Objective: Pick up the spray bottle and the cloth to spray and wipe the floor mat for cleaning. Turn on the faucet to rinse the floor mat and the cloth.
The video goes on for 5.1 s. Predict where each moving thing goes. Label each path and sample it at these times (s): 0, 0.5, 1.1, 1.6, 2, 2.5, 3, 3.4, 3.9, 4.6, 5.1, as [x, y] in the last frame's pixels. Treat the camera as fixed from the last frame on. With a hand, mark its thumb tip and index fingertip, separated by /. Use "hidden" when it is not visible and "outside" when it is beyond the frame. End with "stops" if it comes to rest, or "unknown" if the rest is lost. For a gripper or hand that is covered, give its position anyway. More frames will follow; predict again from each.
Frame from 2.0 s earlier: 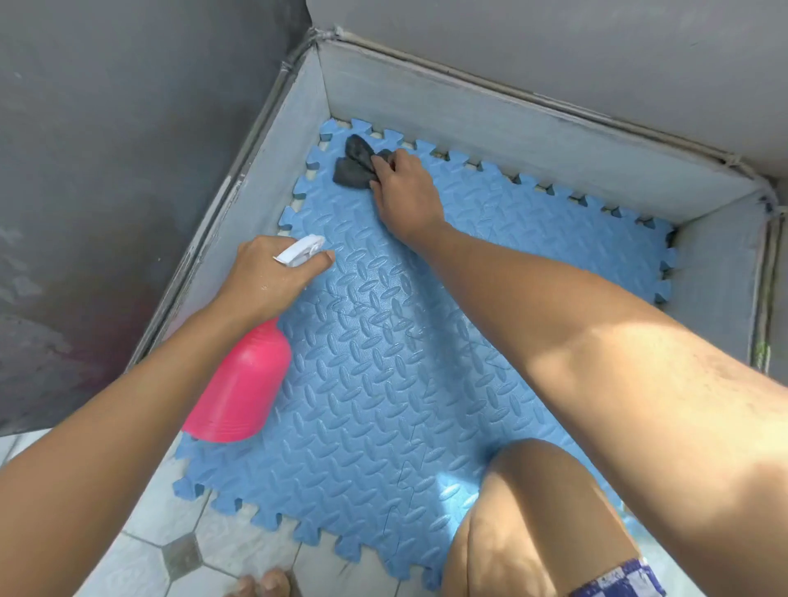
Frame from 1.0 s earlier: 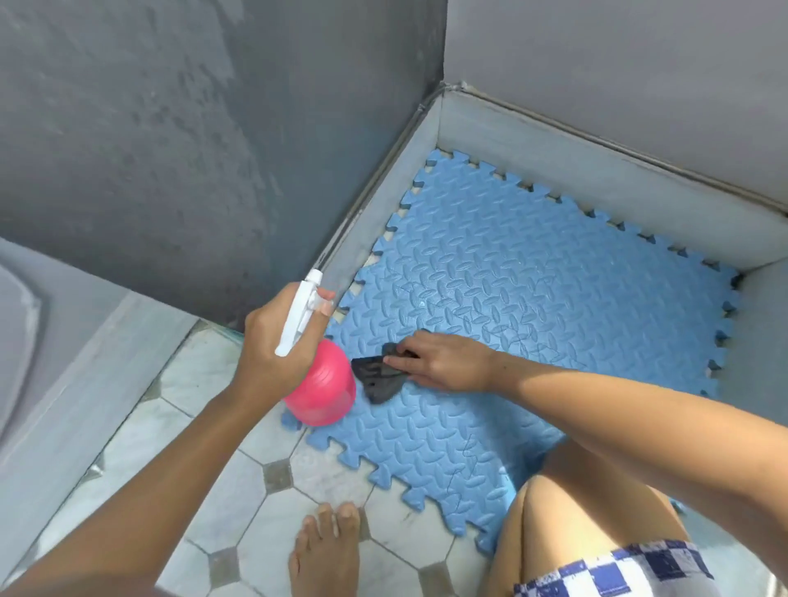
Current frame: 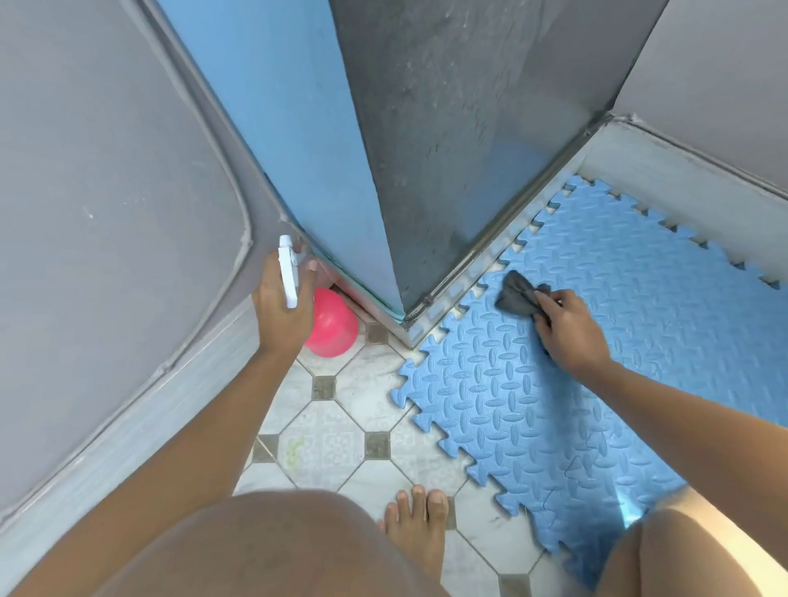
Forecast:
dark gray cloth: [521, 298] [485, 360] outside outside outside [679, 278] [693, 397] [705, 423] [704, 424] [693, 415] [673, 319]
blue foam floor mat: [609, 345] [609, 345] [609, 345] [609, 345] [609, 345] [609, 345] [609, 345] [609, 345] [609, 345] [644, 399] [676, 396]
right hand: [540, 317]/[538, 296] [501, 377]/[494, 355] outside outside outside [704, 242]/[689, 252] [702, 415]/[712, 410] [712, 451]/[730, 440] [710, 452]/[730, 441] [693, 443]/[713, 435] [662, 333]/[683, 314]

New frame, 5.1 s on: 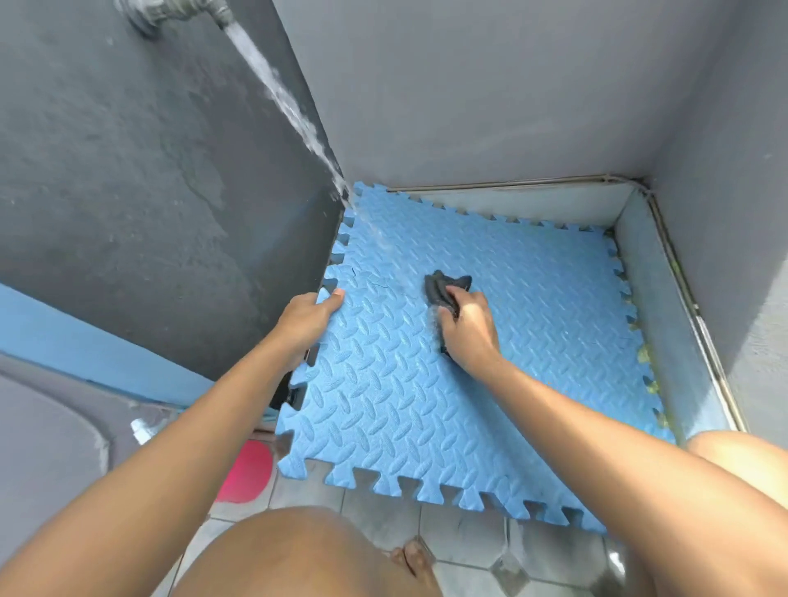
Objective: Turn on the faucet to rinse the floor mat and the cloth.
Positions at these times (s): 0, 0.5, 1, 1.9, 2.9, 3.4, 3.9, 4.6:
dark gray cloth: [445, 293] [418, 282] [411, 277] [518, 261] [549, 289] [412, 349] [402, 323] [396, 281]
blue foam floor mat: [474, 338] [406, 333] [399, 337] [410, 330] [418, 326] [485, 354] [496, 354] [496, 354]
left hand: [349, 284]/[339, 314] [291, 256]/[282, 290] [277, 250]/[275, 280] [276, 249]/[272, 290] [278, 251]/[268, 288] [344, 353]/[337, 348] [238, 22]/[229, 62] outside
right hand: [442, 306]/[450, 286] [434, 301]/[435, 278] [403, 291]/[413, 273] [512, 271]/[525, 274] [555, 310]/[568, 303] [417, 373]/[420, 352] [413, 321]/[410, 318] [411, 265]/[415, 277]

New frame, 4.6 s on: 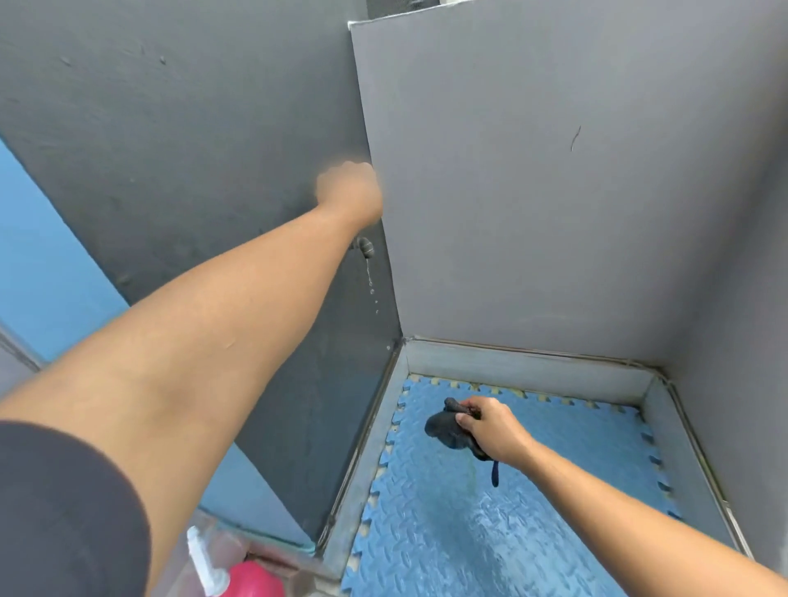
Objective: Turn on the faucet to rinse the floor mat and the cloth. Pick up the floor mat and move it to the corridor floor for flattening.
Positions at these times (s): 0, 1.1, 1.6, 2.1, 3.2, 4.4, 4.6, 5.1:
dark gray cloth: [452, 427] outside outside stops
blue foam floor mat: [523, 505] [523, 505] [536, 522] [487, 460] hidden hidden hidden hidden
left hand: [355, 205]/[359, 198] outside [380, 583]/[363, 593] [363, 522]/[348, 517] unknown
right hand: [461, 412]/[463, 424] [380, 584]/[385, 593] [409, 522]/[412, 533] [491, 436]/[454, 423] unknown

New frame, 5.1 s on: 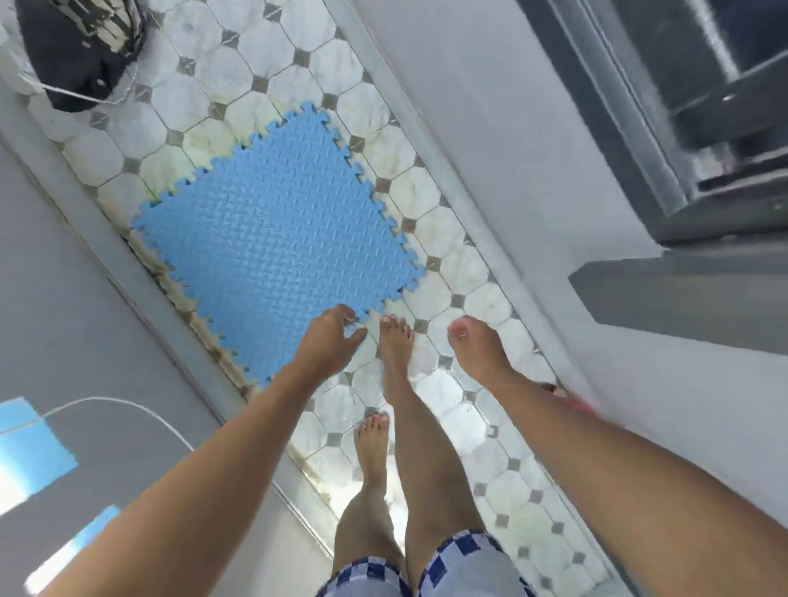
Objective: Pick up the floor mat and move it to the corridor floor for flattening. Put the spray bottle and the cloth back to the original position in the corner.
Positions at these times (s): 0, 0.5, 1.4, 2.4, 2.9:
pink spray bottle: [579, 405] [579, 405] [558, 404] outside outside
dark gray cloth: [536, 406] [536, 406] [540, 414] outside outside
left hand: [358, 331]/[332, 330] [473, 474]/[459, 450] [550, 409]/[528, 401] outside outside
right hand: [452, 339]/[449, 338] [575, 511]/[570, 507] [508, 467]/[520, 463] outside unknown

